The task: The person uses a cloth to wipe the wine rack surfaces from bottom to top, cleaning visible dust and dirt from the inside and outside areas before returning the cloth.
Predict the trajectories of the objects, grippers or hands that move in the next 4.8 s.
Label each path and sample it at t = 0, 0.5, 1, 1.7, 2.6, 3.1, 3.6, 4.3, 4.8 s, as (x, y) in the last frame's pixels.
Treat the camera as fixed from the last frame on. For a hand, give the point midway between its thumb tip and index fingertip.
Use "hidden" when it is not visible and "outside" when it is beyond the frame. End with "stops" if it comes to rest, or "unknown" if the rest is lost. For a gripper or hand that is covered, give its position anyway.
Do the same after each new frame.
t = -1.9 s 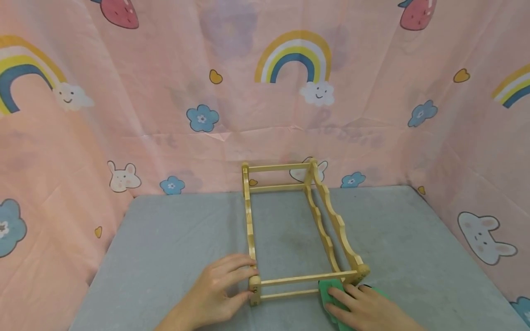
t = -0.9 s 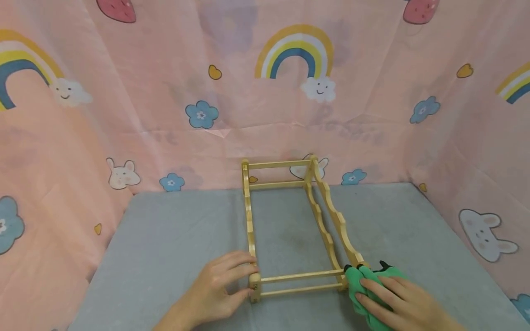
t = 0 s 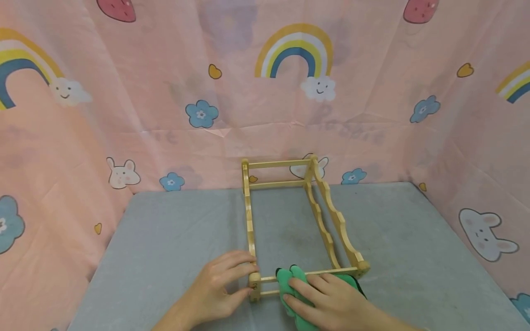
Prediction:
wooden wine rack: (293, 226) (293, 226) (293, 226) (294, 226) (294, 228) (294, 228) (306, 235) (316, 234) (316, 234)
green cloth: (305, 294) (290, 296) (329, 292) (372, 290) (400, 262) (401, 259) (414, 253) (429, 255) (430, 254)
left hand: (265, 279) (264, 278) (266, 279) (266, 279) (351, 277) (351, 277) (337, 301) (290, 279) (318, 295)
right hand: (298, 315) (281, 311) (324, 310) (368, 298) (396, 256) (398, 250) (410, 241) (426, 243) (429, 242)

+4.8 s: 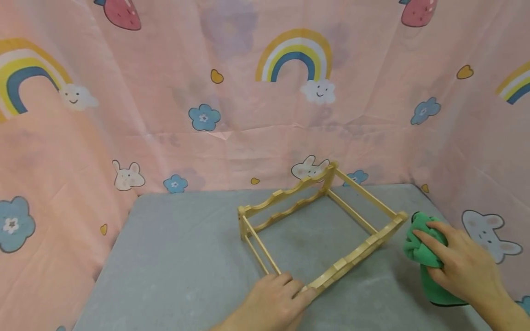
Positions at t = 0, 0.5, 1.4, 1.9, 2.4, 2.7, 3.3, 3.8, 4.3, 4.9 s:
wooden wine rack: (316, 235) (308, 228) (300, 219) stops
green cloth: (431, 255) (435, 256) (418, 258) (380, 280) (364, 281) (359, 280) (335, 278) (299, 276) (270, 276) (289, 276)
left hand: (319, 295) (289, 278) (252, 247) (249, 250) stops
right hand: (430, 243) (435, 245) (418, 253) (377, 287) (360, 275) (355, 273) (327, 271) (289, 272) (260, 280) (282, 278)

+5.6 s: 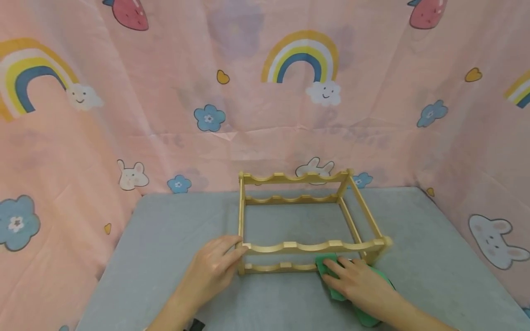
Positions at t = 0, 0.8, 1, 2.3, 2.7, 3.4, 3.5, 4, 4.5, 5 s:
green cloth: (344, 282) (375, 282) (381, 281) (337, 267) (299, 268) (292, 268) (299, 268) (347, 266) (391, 260) (391, 247)
right hand: (337, 279) (371, 279) (377, 279) (333, 269) (294, 268) (288, 269) (297, 268) (342, 268) (387, 255) (386, 240)

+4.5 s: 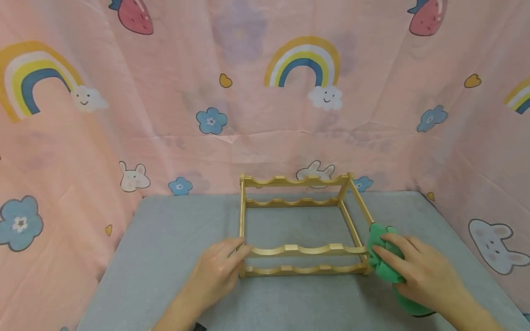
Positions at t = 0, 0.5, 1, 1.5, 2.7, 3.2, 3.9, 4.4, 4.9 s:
wooden wine rack: (305, 225) (304, 227) (302, 237) stops
green cloth: (393, 263) (392, 250) (351, 209) (303, 204) (280, 222) (304, 222) (274, 222) (265, 222) (267, 215)
left hand: (255, 252) (257, 256) (250, 268) stops
right hand: (388, 258) (387, 243) (352, 209) (302, 204) (279, 217) (304, 215) (271, 217) (259, 218) (254, 212)

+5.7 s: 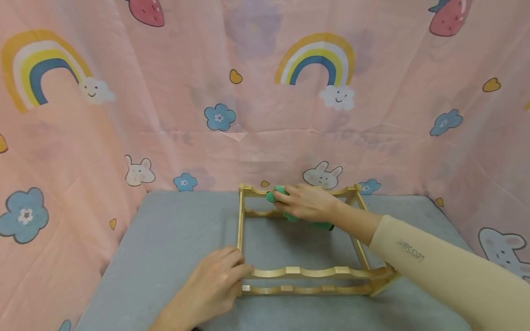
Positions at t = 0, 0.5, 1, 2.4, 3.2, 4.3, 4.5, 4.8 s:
green cloth: (295, 207) (324, 205) (317, 204) (298, 200) (344, 194) (410, 222) (415, 231) (422, 238)
left hand: (253, 273) (253, 273) (254, 273) (254, 273) (255, 273) (352, 271) (362, 276) (369, 280)
right hand: (289, 203) (321, 201) (313, 200) (293, 199) (339, 187) (403, 209) (406, 217) (412, 224)

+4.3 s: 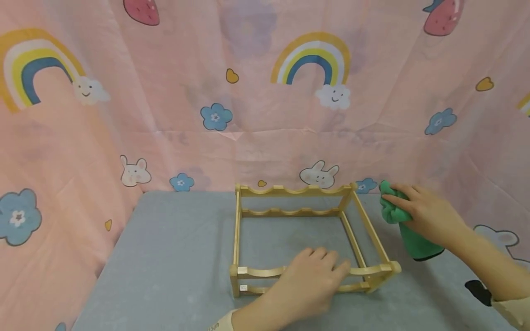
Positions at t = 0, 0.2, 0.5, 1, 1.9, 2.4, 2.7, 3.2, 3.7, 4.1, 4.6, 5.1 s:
wooden wine rack: (303, 239) (303, 239) (303, 239) (303, 239) (319, 242) (310, 241) (299, 238) (299, 238) (299, 238) (299, 236) (301, 231) (301, 231)
green cloth: (406, 221) (411, 230) (417, 236) (421, 239) (441, 240) (442, 242) (438, 243) (436, 245) (432, 248) (432, 249) (426, 253) (406, 284)
left hand: (348, 270) (358, 275) (365, 278) (374, 277) (334, 299) (294, 280) (273, 261) (279, 291) (280, 303) (277, 299) (269, 283) (270, 281)
right hand: (398, 207) (402, 216) (407, 222) (412, 226) (431, 223) (432, 226) (429, 227) (425, 230) (422, 233) (423, 233) (419, 237) (399, 284)

